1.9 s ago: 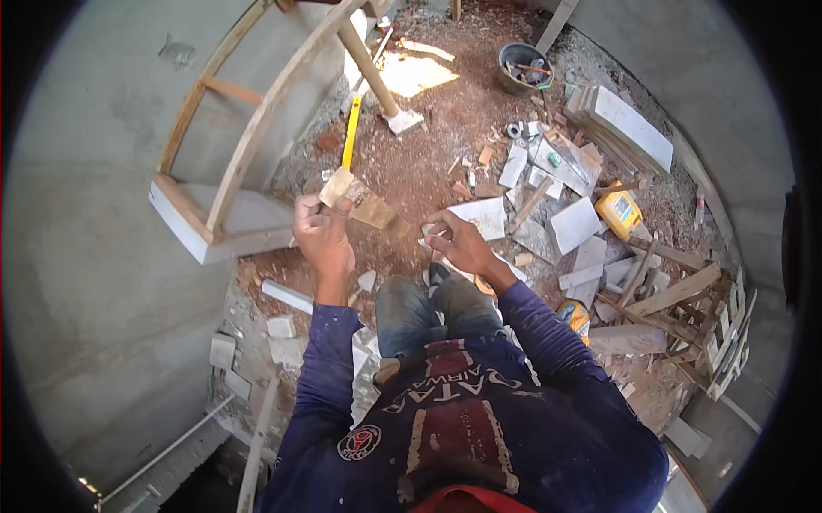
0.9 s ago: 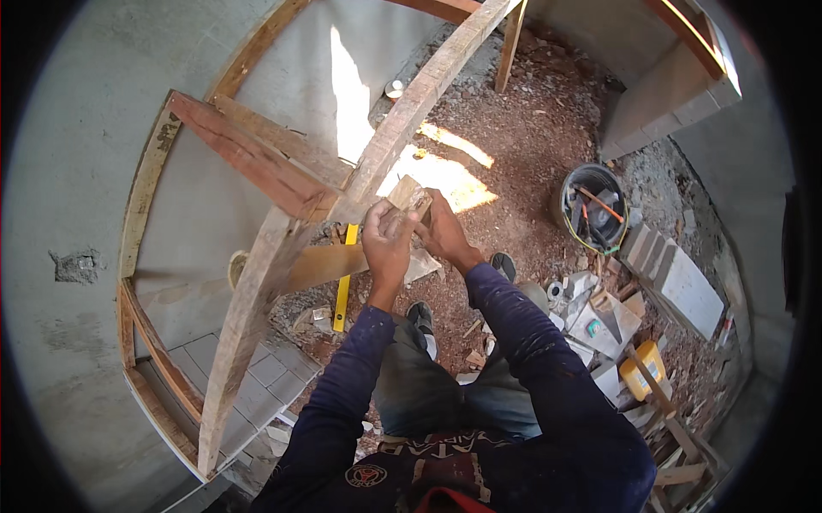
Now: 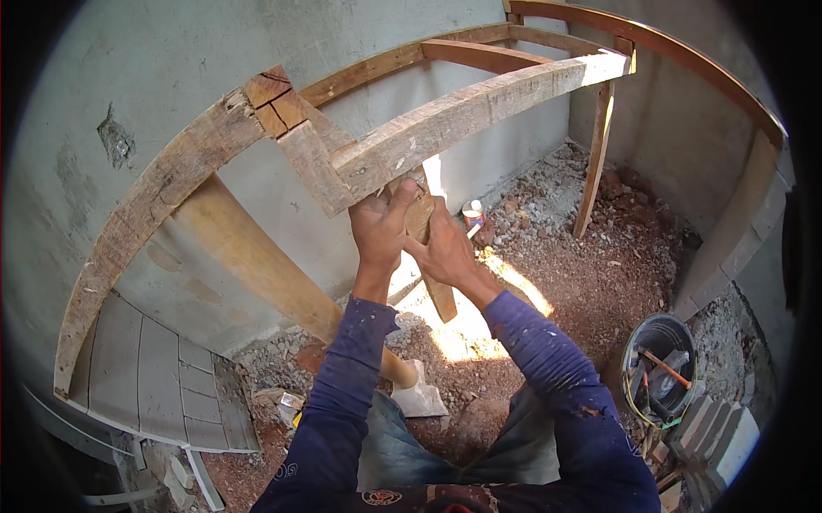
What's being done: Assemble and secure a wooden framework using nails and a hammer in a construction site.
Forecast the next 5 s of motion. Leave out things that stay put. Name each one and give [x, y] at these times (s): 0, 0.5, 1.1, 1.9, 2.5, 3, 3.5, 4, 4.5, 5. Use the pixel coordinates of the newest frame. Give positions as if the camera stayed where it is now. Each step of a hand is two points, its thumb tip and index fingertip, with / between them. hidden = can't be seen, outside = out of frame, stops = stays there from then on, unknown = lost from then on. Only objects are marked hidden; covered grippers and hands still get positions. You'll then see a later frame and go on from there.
short wooden plank: [428, 250] [430, 248] [417, 232] [499, 267] [478, 244] [424, 239] [427, 234] [430, 230] stops
left hand: [413, 186]/[393, 161] [410, 183]/[395, 161] [397, 224]/[399, 199] [418, 287]/[417, 300] [399, 242]/[393, 226] [419, 193]/[400, 175] [409, 179]/[394, 165] [421, 188]/[403, 167] [430, 190]/[427, 183] [432, 189]/[417, 182]
right hand: [404, 238]/[429, 204] [399, 225]/[427, 191] [392, 219]/[415, 188] [529, 166]/[536, 163] [580, 236]/[573, 242] [442, 279]/[448, 223] [418, 257]/[423, 209] [421, 247]/[426, 198] [419, 248]/[426, 199] [426, 255]/[438, 199]

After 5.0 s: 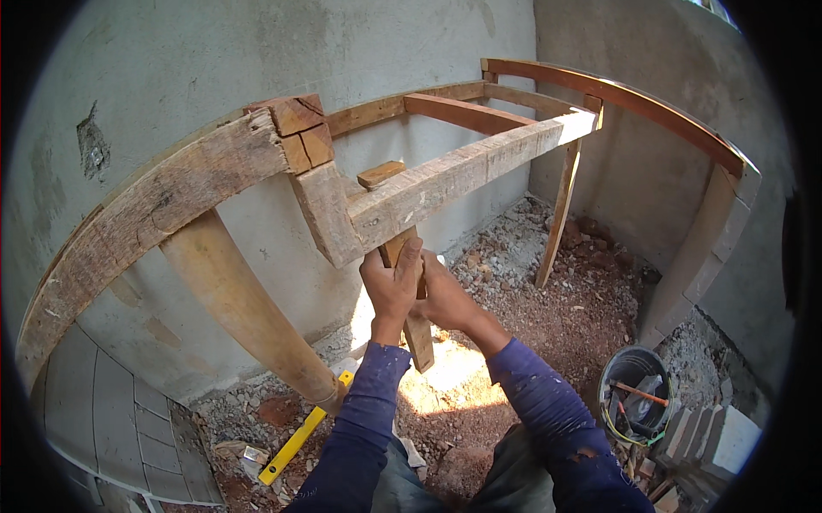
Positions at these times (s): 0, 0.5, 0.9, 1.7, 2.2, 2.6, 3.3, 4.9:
short wooden plank: [406, 276] [381, 293] [382, 302] [374, 292] [401, 299] [405, 280] [412, 288] [430, 346]
long steel nail: hidden hidden hidden hidden [619, 309] [460, 211] [428, 207] hidden
left hand: [419, 238]/[400, 231] [382, 218]/[377, 218] [374, 223]/[368, 220] [384, 223]/[379, 224] [399, 235]/[396, 231] [392, 232]/[390, 231] [404, 240]/[404, 237] [362, 188]/[358, 181]
right hand: [405, 304]/[417, 249] [614, 337]/[618, 324] [628, 385]/[630, 379] [613, 385]/[626, 376] [632, 317]/[638, 308] [497, 232]/[537, 214] [448, 219]/[467, 207] [623, 359]/[625, 357]

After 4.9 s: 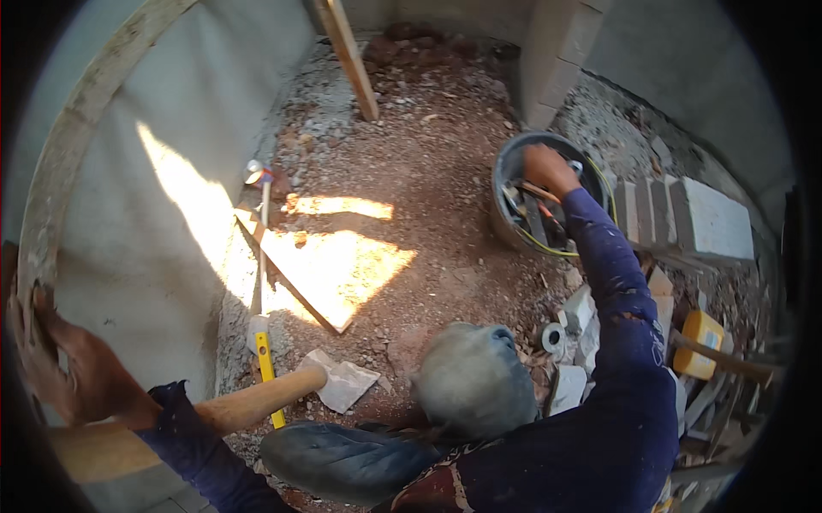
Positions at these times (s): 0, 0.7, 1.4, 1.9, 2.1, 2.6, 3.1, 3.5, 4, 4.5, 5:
short wooden plank: [293, 272] [293, 272] [293, 272] [293, 272] [293, 272] [293, 272] [293, 272] [293, 272] [293, 272] [293, 272] [276, 248]
claw hammer with orange handle: [537, 191] [560, 123] [202, 222] [359, 239] [192, 219] [385, 226] [358, 219] [204, 205] [266, 211] [456, 171] [425, 209]
long steel nail: hidden [61, 269] [62, 266] [62, 256] [61, 264] [61, 259] [62, 257] [60, 252] [59, 278] stops
left hand: [44, 284]/[37, 285] [78, 251]/[67, 242] [81, 253]/[70, 237] [83, 249]/[70, 232] [82, 256]/[69, 241] [82, 247]/[69, 236] [84, 245]/[70, 235] [83, 253]/[70, 238] [86, 259]/[70, 251] [340, 280]/[310, 283] [356, 277]/[339, 285]
right hand: [536, 169]/[538, 165] [570, 150]/[573, 158] [217, 271]/[209, 250] [235, 307]/[269, 308] [216, 285]/[228, 273] [260, 291]/[277, 295] [230, 279]/[241, 267] [232, 258]/[243, 253] [254, 268]/[267, 266] [436, 203]/[432, 218] [404, 239]/[418, 235]

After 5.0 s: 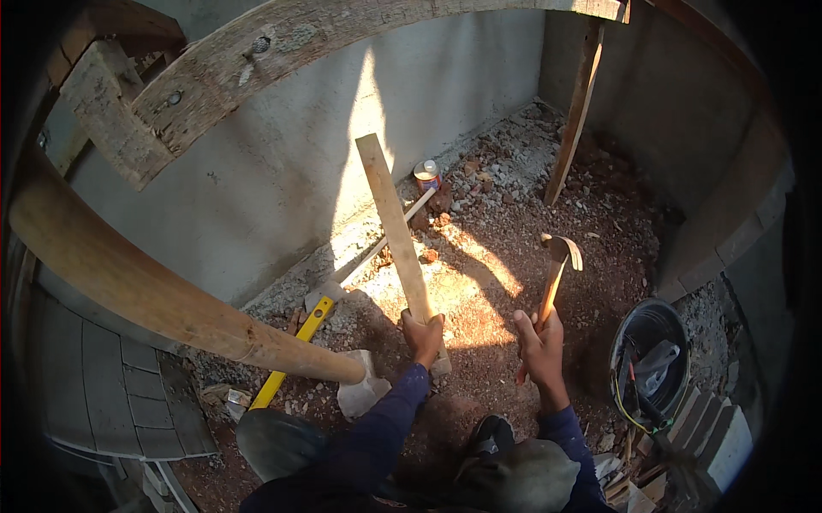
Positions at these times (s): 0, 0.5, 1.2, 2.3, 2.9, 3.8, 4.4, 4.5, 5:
short wooden plank: [401, 244] [373, 258] [325, 205] [327, 229] [326, 218] [324, 218] [330, 220] [338, 217] [329, 220]
claw hammer with orange handle: [548, 299] [428, 237] [421, 198] [486, 219] [421, 195] [418, 187] [655, 395] [614, 425] [424, 185]
left hand: [437, 315]/[416, 311] [356, 262]/[337, 213] [326, 125]/[342, 111] [297, 113]/[336, 108] [291, 119]/[334, 110] [286, 120]/[330, 112] [292, 118]/[329, 116] [300, 113]/[334, 113] [286, 119]/[327, 116]
right hand: [518, 313]/[528, 317] [393, 288]/[402, 246] [395, 248]/[407, 204] [450, 267]/[423, 274] [403, 251]/[394, 252] [397, 250]/[414, 252] [534, 351]/[493, 296] [597, 404]/[558, 362] [389, 238]/[397, 222]

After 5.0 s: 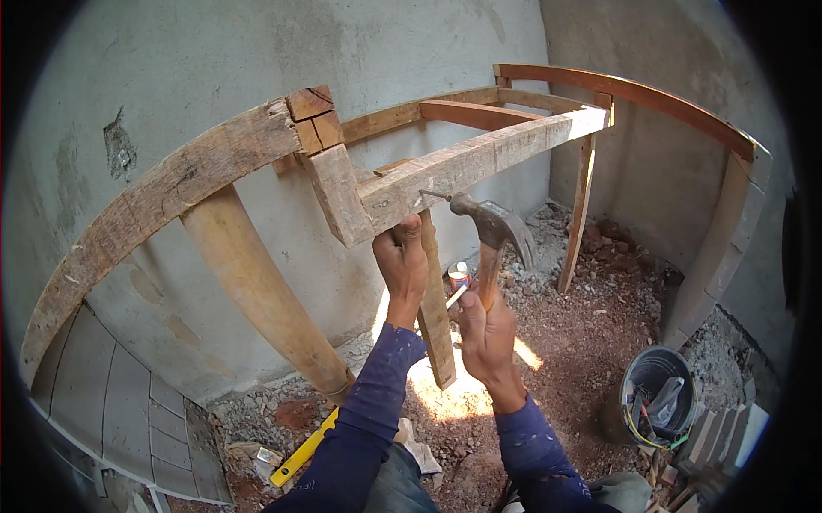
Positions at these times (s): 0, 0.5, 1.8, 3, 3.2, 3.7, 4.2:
claw hammer with orange handle: [488, 269] [603, 303] [471, 268] [541, 295] [540, 302] [533, 298] [465, 293]
left hand: [408, 223]/[417, 223] [405, 223]/[406, 220] [412, 219]/[417, 221] [461, 246]/[448, 229] [458, 241]/[447, 234] [435, 217]/[425, 209] [436, 271]/[415, 260]
right hand: [469, 299]/[470, 293] [569, 313]/[543, 322] [471, 304]/[476, 312] [517, 311]/[506, 323] [517, 318]/[507, 330] [506, 311]/[501, 322] [421, 317]/[451, 286]

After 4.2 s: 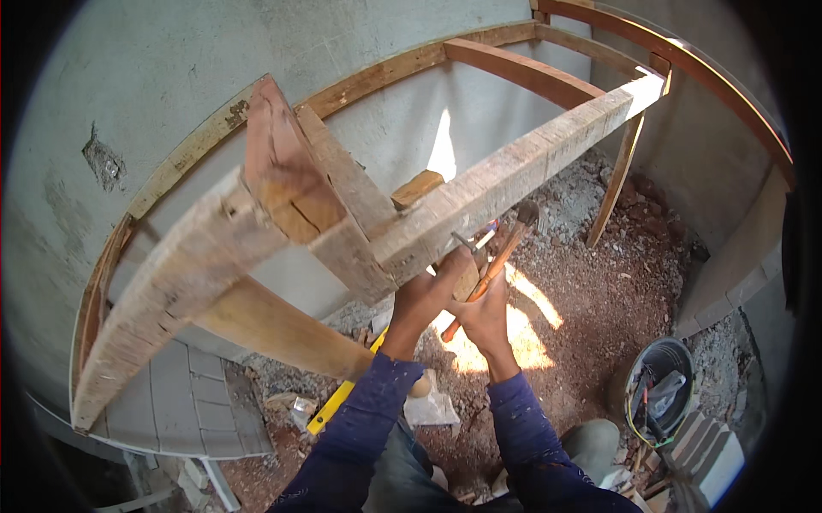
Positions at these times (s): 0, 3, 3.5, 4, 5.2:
short wooden plank: [456, 263] [439, 275] [437, 270] [435, 266] [451, 263]
claw hammer with orange handle: [493, 269] hidden hidden [524, 273] [428, 382]
left hand: [464, 259]/[443, 238] [493, 225]/[475, 269] [481, 241]/[473, 259] [493, 235]/[477, 266] [487, 162]/[470, 247]

